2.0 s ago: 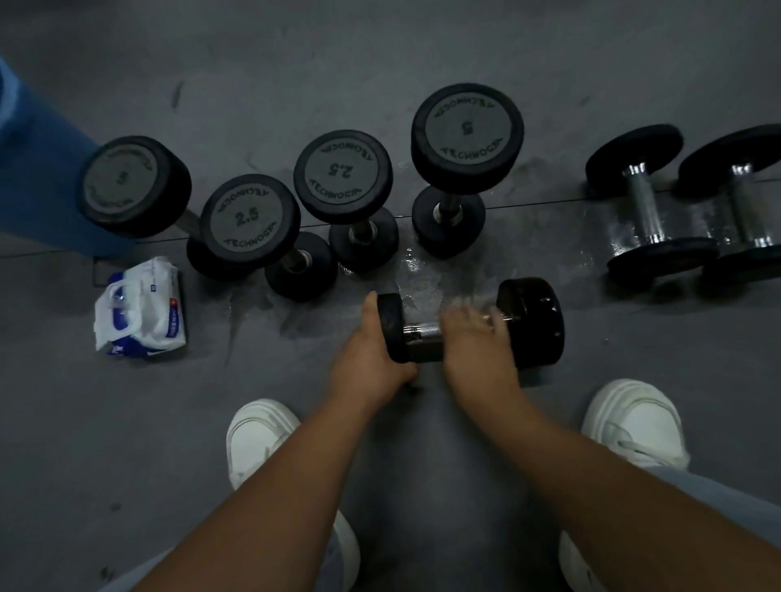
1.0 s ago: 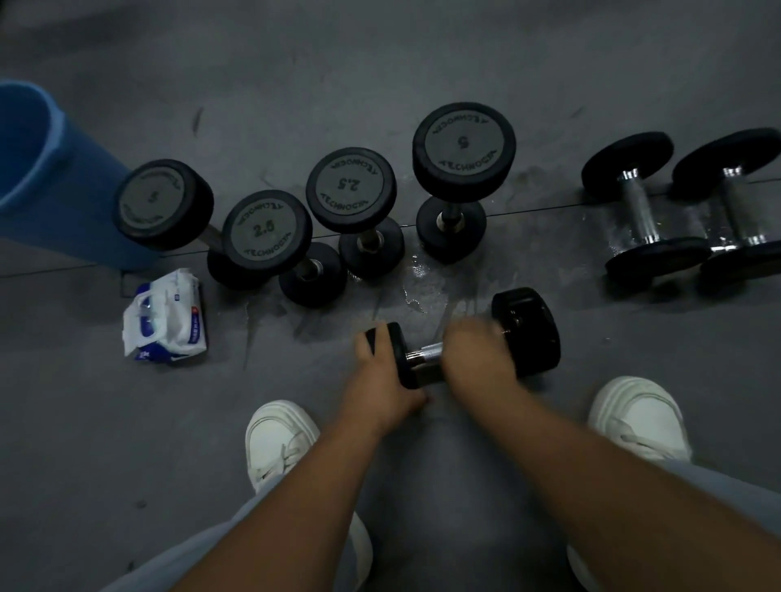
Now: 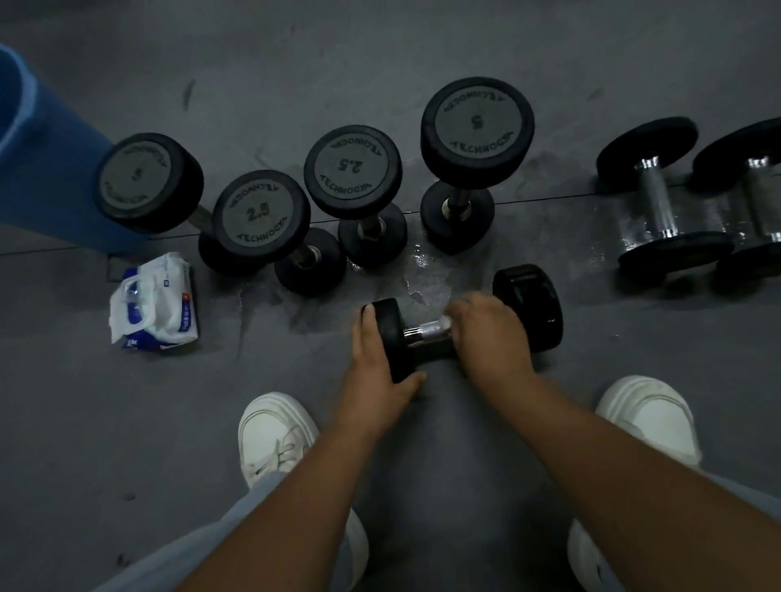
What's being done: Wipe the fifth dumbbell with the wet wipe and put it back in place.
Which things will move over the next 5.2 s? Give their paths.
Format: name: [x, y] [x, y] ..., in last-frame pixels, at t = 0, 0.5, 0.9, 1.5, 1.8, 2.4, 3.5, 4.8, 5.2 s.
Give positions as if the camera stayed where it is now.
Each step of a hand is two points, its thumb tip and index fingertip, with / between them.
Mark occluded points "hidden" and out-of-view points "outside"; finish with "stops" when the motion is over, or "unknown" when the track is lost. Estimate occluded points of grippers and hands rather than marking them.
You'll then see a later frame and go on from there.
black 7.5 dumbbell: [461, 325] [459, 320] [463, 327] [464, 331] [464, 316] [461, 319] [466, 324] [470, 326] [533, 319]
left hand: [421, 377]/[369, 305] [426, 376]/[376, 296] [413, 351]/[376, 299] [412, 382]/[386, 294] [409, 365]/[377, 291] [408, 355]/[373, 284] [413, 352]/[368, 287] [404, 295]/[401, 297] [528, 277]/[457, 233]
right hand: [456, 330]/[454, 328] [461, 302]/[461, 298] [461, 325]/[456, 317] [466, 319]/[463, 313] [473, 317]/[467, 303] [458, 325]/[450, 306] [441, 342]/[434, 305] [465, 310]/[450, 274] [613, 301]/[616, 226]

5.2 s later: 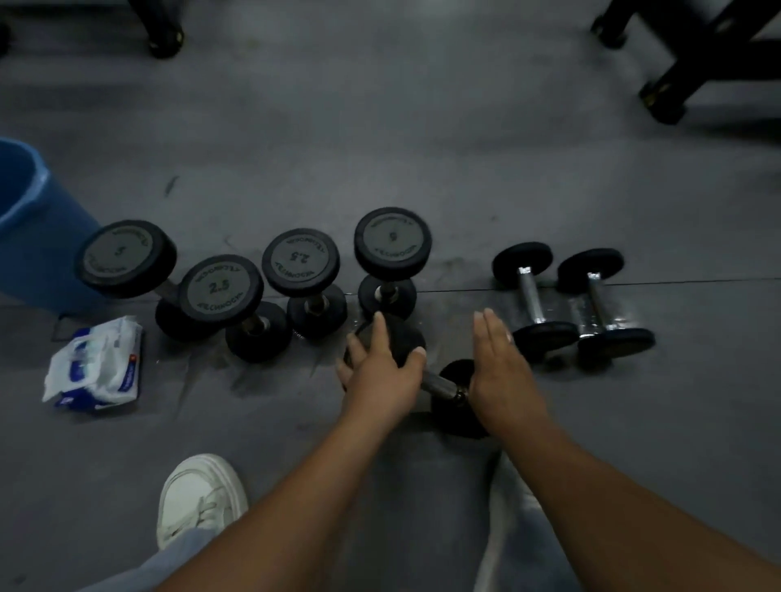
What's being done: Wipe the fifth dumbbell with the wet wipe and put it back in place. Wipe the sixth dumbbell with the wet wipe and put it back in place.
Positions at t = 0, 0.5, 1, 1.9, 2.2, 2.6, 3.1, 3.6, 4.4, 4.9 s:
black 7.5 dumbbell: [433, 382] [521, 391] [516, 394] [483, 278] [470, 256] [468, 249] stops
small black dumbbell with chrome handle: [532, 299] [532, 299] [532, 299] [532, 299] [532, 299] [532, 299] [532, 299] [532, 295] [489, 355] [382, 414]
left hand: [419, 346]/[372, 312] [586, 425]/[562, 339] [569, 451]/[578, 346] [519, 302]/[532, 229] [505, 271]/[510, 205] [508, 257]/[513, 190] [552, 345]/[553, 303] [540, 330]/[545, 318] [462, 378]/[475, 370] [318, 438]/[339, 408]
right hand: [483, 368]/[481, 313] [616, 382]/[584, 299] [582, 432]/[587, 354] [566, 311]/[567, 244] [545, 259]/[547, 197] [549, 255]/[545, 210] [585, 291]/[580, 250] [569, 309]/[569, 261] [512, 337]/[503, 331] [363, 456]/[355, 447]

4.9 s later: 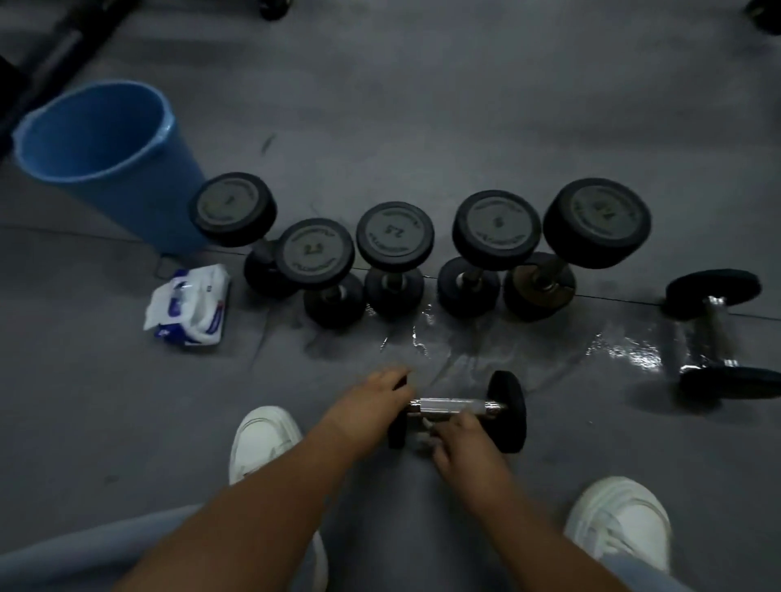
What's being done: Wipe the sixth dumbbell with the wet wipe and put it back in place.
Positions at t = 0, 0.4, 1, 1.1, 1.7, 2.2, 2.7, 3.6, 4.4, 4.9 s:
small black dumbbell with chrome handle: [455, 406] [458, 394] [460, 390] stops
crumpled white wet wipe: [428, 431] [415, 400] [415, 390] [414, 384] [416, 394] [416, 404] [414, 406] [416, 384] hidden hidden
left hand: [391, 417]/[415, 391] [409, 430]/[404, 352] [410, 413]/[406, 351] [413, 423]/[409, 354] stops
right hand: [434, 445]/[425, 433] [422, 415]/[409, 406] [416, 391]/[411, 387] [418, 383]/[412, 376] [419, 401]/[415, 404] [415, 400]/[405, 391] [407, 406]/[402, 400] [417, 385]/[413, 380] stops

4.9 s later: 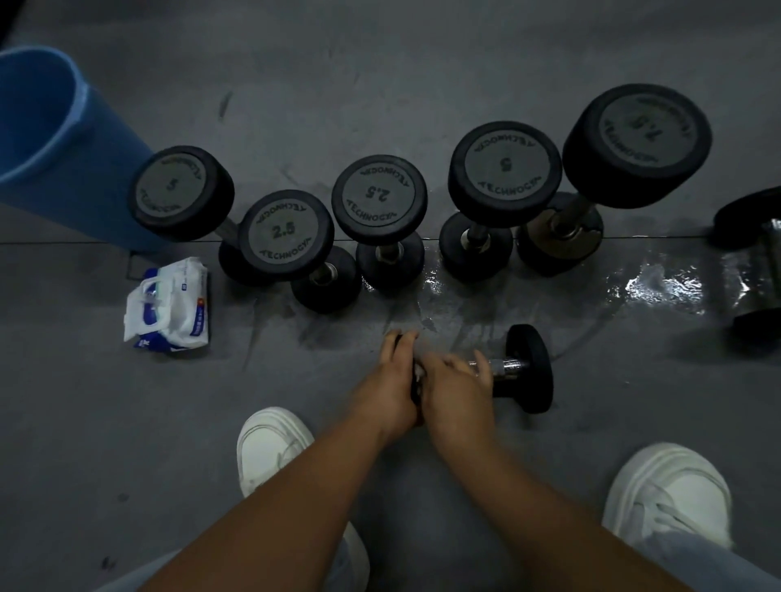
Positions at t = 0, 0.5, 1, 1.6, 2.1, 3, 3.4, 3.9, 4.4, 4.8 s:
crumpled white wet wipe: hidden hidden [429, 389] [429, 389] [421, 365] hidden hidden [430, 391] [422, 360] [424, 363]
left hand: [429, 412]/[414, 329] [431, 411]/[412, 325] [431, 406]/[414, 324] [432, 397]/[414, 326] [433, 408]/[415, 326] [429, 416]/[417, 330] [430, 406]/[414, 326] [432, 411]/[415, 328] [428, 398]/[413, 327] [428, 389]/[415, 326]
right hand: [424, 373]/[416, 361] [418, 363]/[413, 356] [417, 396]/[415, 384] [413, 392]/[406, 378] [424, 370]/[416, 368] [421, 352]/[416, 349] [426, 370]/[424, 372] [419, 401]/[421, 387] [417, 345]/[406, 362] [416, 360]/[409, 372]

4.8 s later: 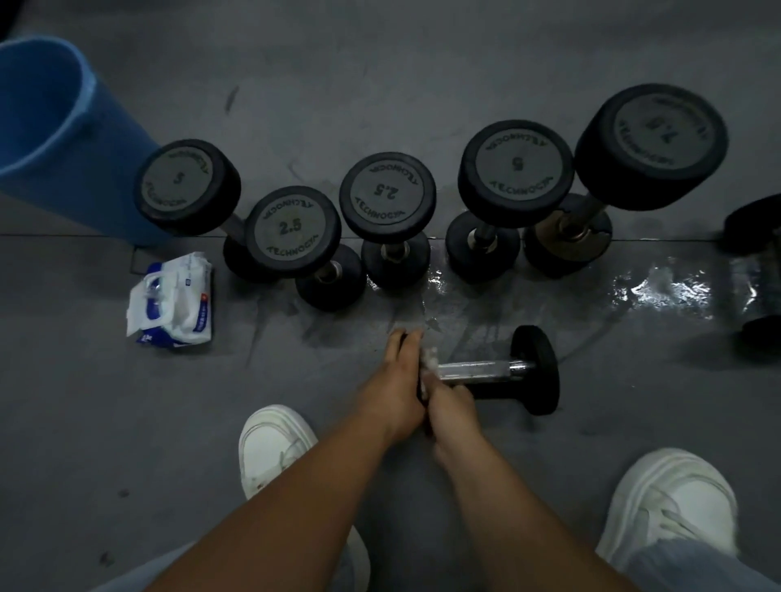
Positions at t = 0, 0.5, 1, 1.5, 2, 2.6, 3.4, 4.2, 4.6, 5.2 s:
crumpled white wet wipe: [428, 365] [433, 398] [426, 378] [425, 370] [425, 368] [424, 375] [512, 417] [521, 377] [521, 372] [506, 398]
left hand: [431, 392]/[419, 328] [436, 411]/[418, 329] [432, 408]/[419, 327] [432, 394]/[419, 328] [431, 396]/[419, 328] [432, 399]/[421, 327] [433, 424]/[419, 326] [428, 434]/[419, 341] [428, 428]/[418, 337] [425, 428]/[418, 337]
right hand: [420, 362]/[413, 374] [427, 401]/[426, 393] [418, 382]/[409, 384] [415, 375]/[418, 381] [416, 371]/[409, 382] [416, 375]/[415, 392] [505, 416]/[508, 414] [508, 356]/[498, 366] [510, 355]/[504, 364] [496, 403]/[503, 395]

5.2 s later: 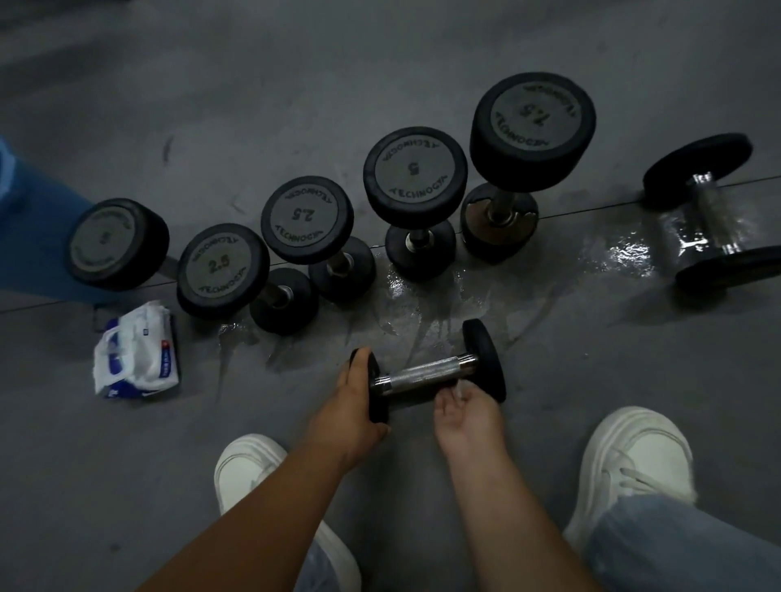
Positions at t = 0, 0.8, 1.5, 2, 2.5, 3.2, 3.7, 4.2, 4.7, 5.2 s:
small black dumbbell with chrome handle: [426, 373] [424, 371] [425, 371] [423, 359] [437, 373] [436, 365] [444, 368] [442, 366] [423, 351] [427, 359]
crumpled white wet wipe: [461, 386] [463, 355] [462, 373] [464, 341] [480, 353] [478, 345] [484, 355] [484, 361] [456, 320] [463, 340]
left hand: [386, 428]/[366, 342] [388, 427]/[368, 339] [385, 425]/[367, 340] [382, 404]/[372, 346] [393, 411]/[378, 333] [393, 398]/[382, 332] [407, 414]/[377, 335] [401, 406]/[379, 329] [401, 411]/[357, 339] [405, 408]/[361, 338]
right hand: [454, 392]/[457, 383] [456, 338]/[443, 350] [457, 358]/[451, 362] [453, 334]/[448, 341] [469, 349]/[458, 355] [469, 340]/[457, 343] [475, 349]/[468, 357] [477, 352]/[471, 356] [449, 322]/[449, 326] [454, 334]/[452, 336]

